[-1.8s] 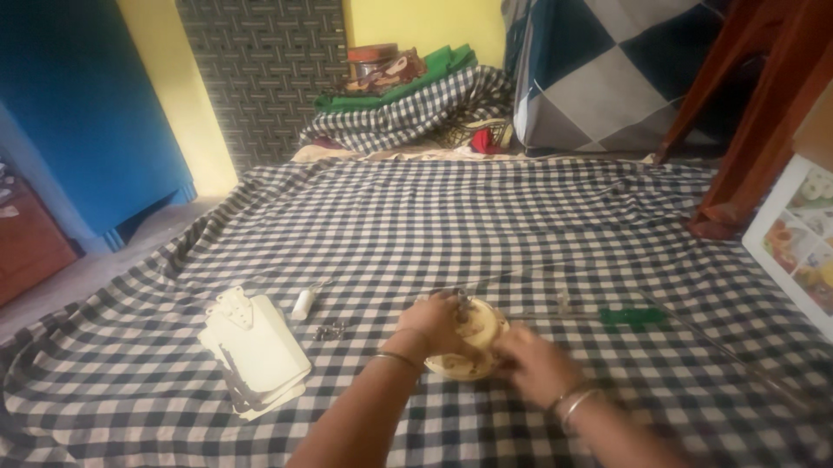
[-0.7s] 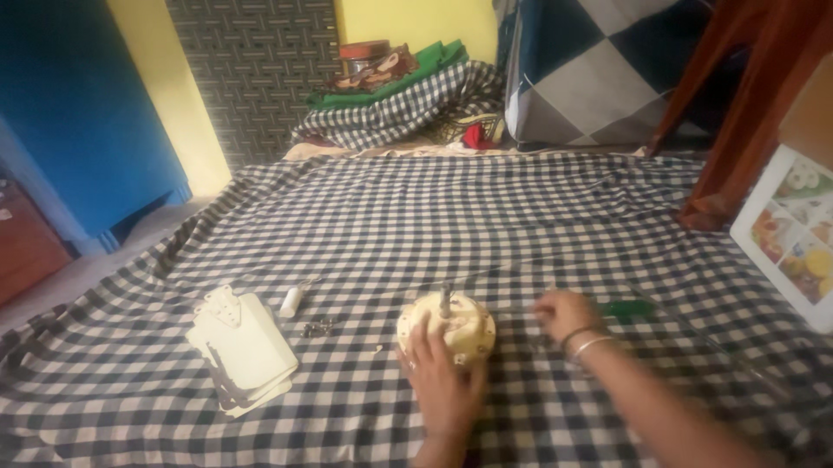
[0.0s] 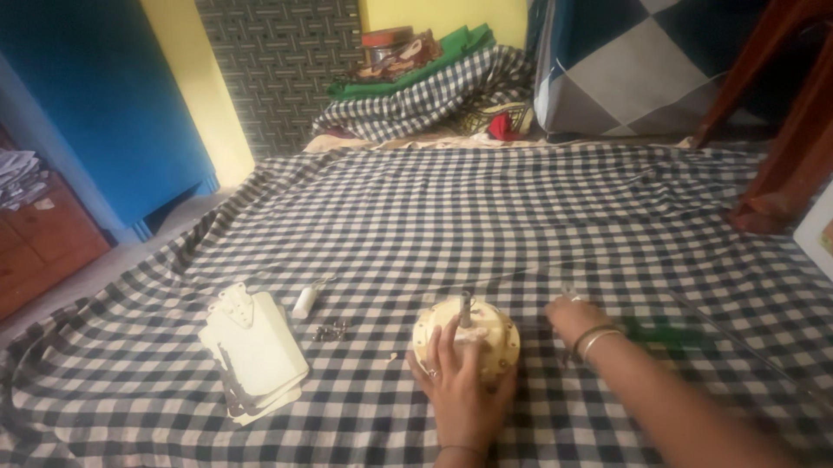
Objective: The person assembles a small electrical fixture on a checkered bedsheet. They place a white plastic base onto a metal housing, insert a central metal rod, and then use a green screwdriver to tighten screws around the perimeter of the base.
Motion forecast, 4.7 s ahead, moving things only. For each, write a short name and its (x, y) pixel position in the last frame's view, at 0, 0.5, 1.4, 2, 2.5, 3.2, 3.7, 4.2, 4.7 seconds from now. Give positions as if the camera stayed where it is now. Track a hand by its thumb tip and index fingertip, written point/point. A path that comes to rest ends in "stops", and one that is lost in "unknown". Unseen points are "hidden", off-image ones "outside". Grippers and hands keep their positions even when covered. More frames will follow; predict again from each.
long green-handled screwdriver: (622, 331) (693, 240) (583, 258) (562, 253) (549, 249) (548, 252) (523, 257) (492, 286) (529, 264)
left hand: (509, 367)/(484, 351) (505, 369)/(499, 365) (508, 377)/(413, 322) (511, 383)/(421, 318) (504, 375)/(422, 318) (502, 379)/(430, 320) (508, 387)/(428, 328) (502, 386)/(424, 318) (508, 386)/(431, 327)
right hand: (557, 320)/(551, 316) (635, 247)/(616, 251) (562, 297)/(560, 301) (562, 302)/(555, 302) (558, 296)/(548, 300) (560, 306)/(552, 302) (545, 309)/(547, 313) (520, 328)/(533, 328) (549, 318)/(553, 319)

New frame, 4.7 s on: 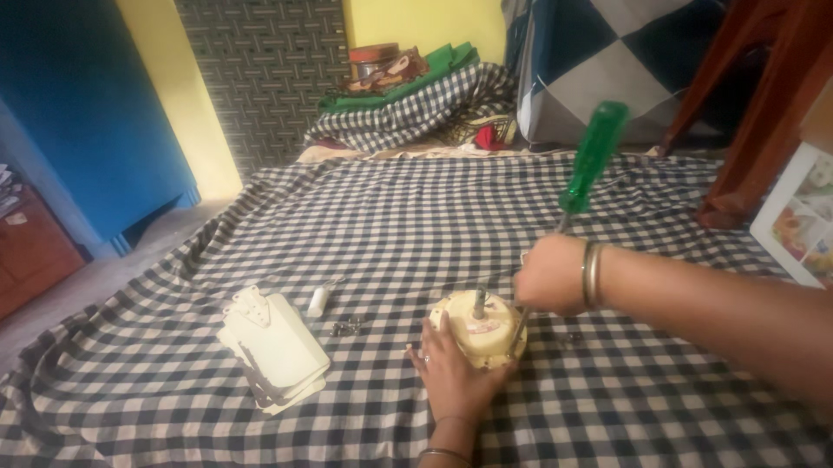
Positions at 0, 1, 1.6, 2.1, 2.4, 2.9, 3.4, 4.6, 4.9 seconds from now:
long green-handled screwdriver: (565, 225) (545, 221) (524, 230) (540, 220) (538, 225) (527, 237) (521, 232) (558, 238) (559, 235)
left hand: (515, 366)/(440, 318) (484, 322)/(466, 308) (526, 225)/(533, 231) (557, 242)/(538, 232) (552, 245)/(542, 236) (532, 251)/(533, 246) (517, 272)/(525, 259) (510, 369)/(486, 320) (508, 369)/(485, 318)
right hand: (550, 299)/(554, 300) (542, 301)/(536, 297) (523, 305)/(535, 309) (513, 298)/(512, 299) (504, 300)/(497, 299) (549, 289)/(552, 296) (557, 199)/(505, 204) (578, 227)/(578, 223) (572, 219)/(546, 232)

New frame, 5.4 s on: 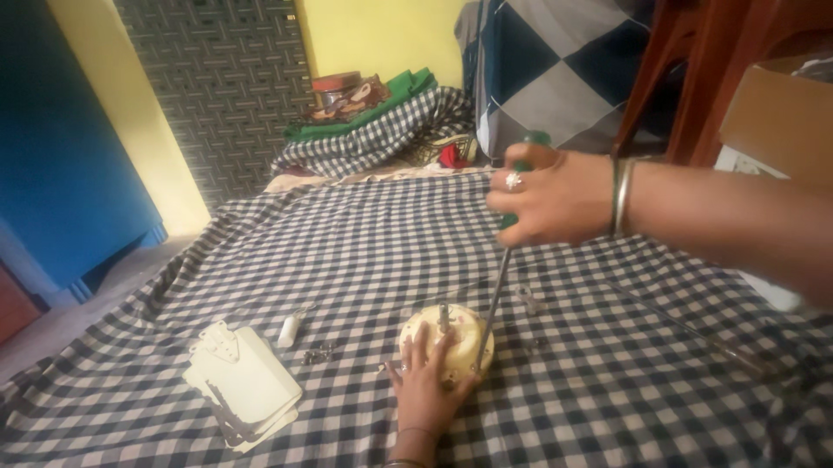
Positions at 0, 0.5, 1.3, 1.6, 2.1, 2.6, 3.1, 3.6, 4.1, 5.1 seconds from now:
long green-handled screwdriver: (508, 250) (513, 248) (515, 245) (514, 242) (512, 242) (512, 240) (512, 243) (504, 245) (499, 245) (521, 259)
right hand: (524, 226)/(512, 243) (529, 232)/(525, 240) (528, 226)/(524, 240) (529, 218)/(525, 236) (529, 219)/(525, 237) (527, 218)/(522, 236) (527, 223)/(525, 236) (517, 222)/(512, 241) (515, 260)/(525, 239) (528, 281)/(528, 263)

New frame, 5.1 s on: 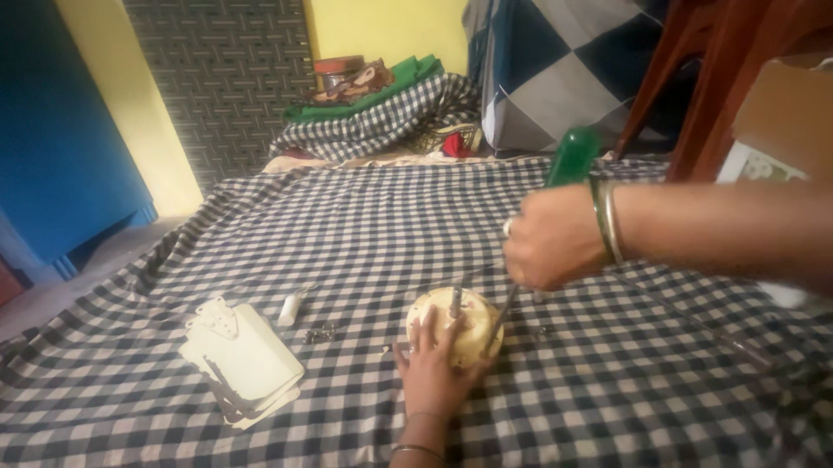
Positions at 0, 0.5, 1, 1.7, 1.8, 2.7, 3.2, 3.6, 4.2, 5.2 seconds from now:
long green-handled screwdriver: (539, 242) (567, 250) (590, 251) (528, 243) (555, 238) (562, 234) (555, 240) (555, 235) stops
right hand: (545, 264)/(546, 246) (551, 291)/(556, 289) (567, 302)/(561, 299) (507, 311)/(515, 308) (521, 314)/(523, 313) (530, 298)/(534, 301) (518, 301)/(520, 306) (524, 299)/(522, 301) (520, 296)/(514, 300) (529, 309)/(527, 307)

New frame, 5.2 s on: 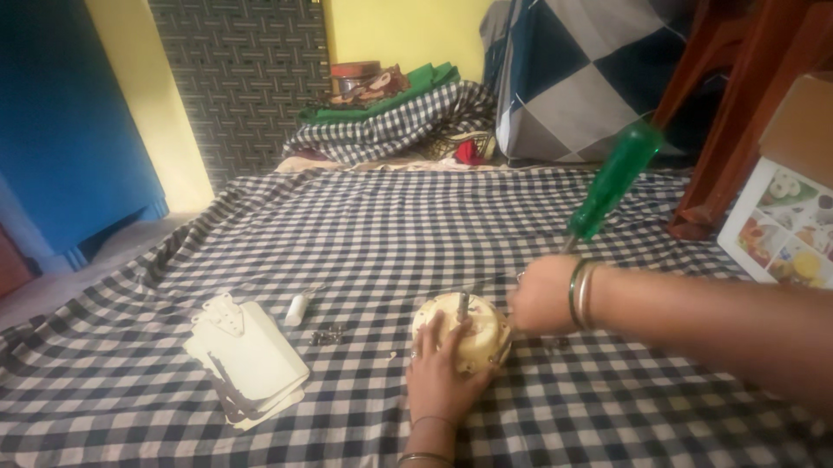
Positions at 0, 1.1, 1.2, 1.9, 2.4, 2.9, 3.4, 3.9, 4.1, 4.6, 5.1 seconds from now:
long green-handled screwdriver: (570, 244) (570, 242) (570, 240) (561, 239) (555, 248) (599, 257) (573, 249) (572, 241) (570, 239) (602, 250) (590, 236)
right hand: (541, 322)/(539, 320) (536, 315)/(539, 319) (538, 313)/(539, 315) (536, 311)/(534, 312) (521, 321)/(529, 319) (540, 323)/(522, 330) (528, 322)/(530, 319) (501, 354)/(507, 354) (501, 356)/(506, 354) (505, 354)/(509, 351) (496, 359)/(502, 345)

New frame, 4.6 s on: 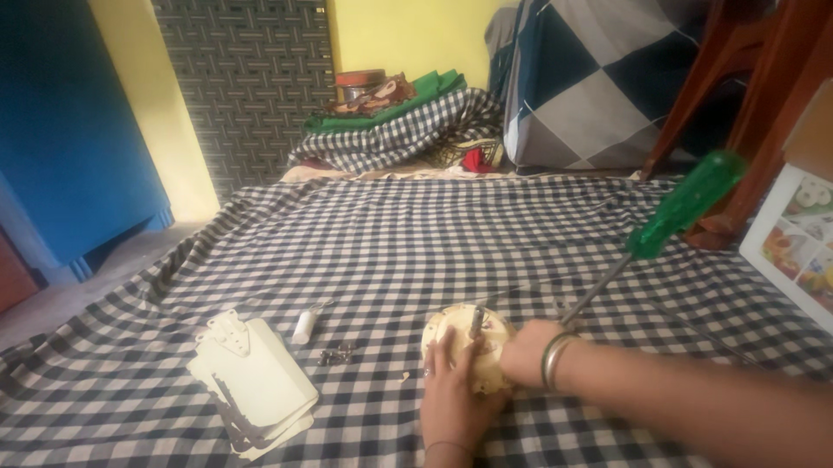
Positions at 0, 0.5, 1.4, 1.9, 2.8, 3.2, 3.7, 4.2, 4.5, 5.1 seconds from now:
long green-handled screwdriver: (621, 264) (609, 249) (585, 247) (574, 243) (562, 250) (595, 260) (559, 245) (572, 257) (536, 311) (546, 328)
left hand: (509, 393)/(480, 334) (509, 389)/(481, 333) (507, 387)/(478, 331) (509, 388)/(478, 331) (499, 388)/(467, 338) (498, 385)/(469, 337) (512, 383)/(470, 330) (507, 382)/(463, 334) (503, 385)/(457, 339) (492, 377)/(462, 335)
right hand: (520, 372)/(524, 369) (512, 377)/(517, 363) (521, 363)/(525, 364) (516, 365)/(522, 364) (492, 383)/(478, 376) (507, 386)/(508, 379) (509, 367)/(513, 363) (535, 388)/(536, 395) (534, 417)/(529, 420) (526, 317)/(503, 304)

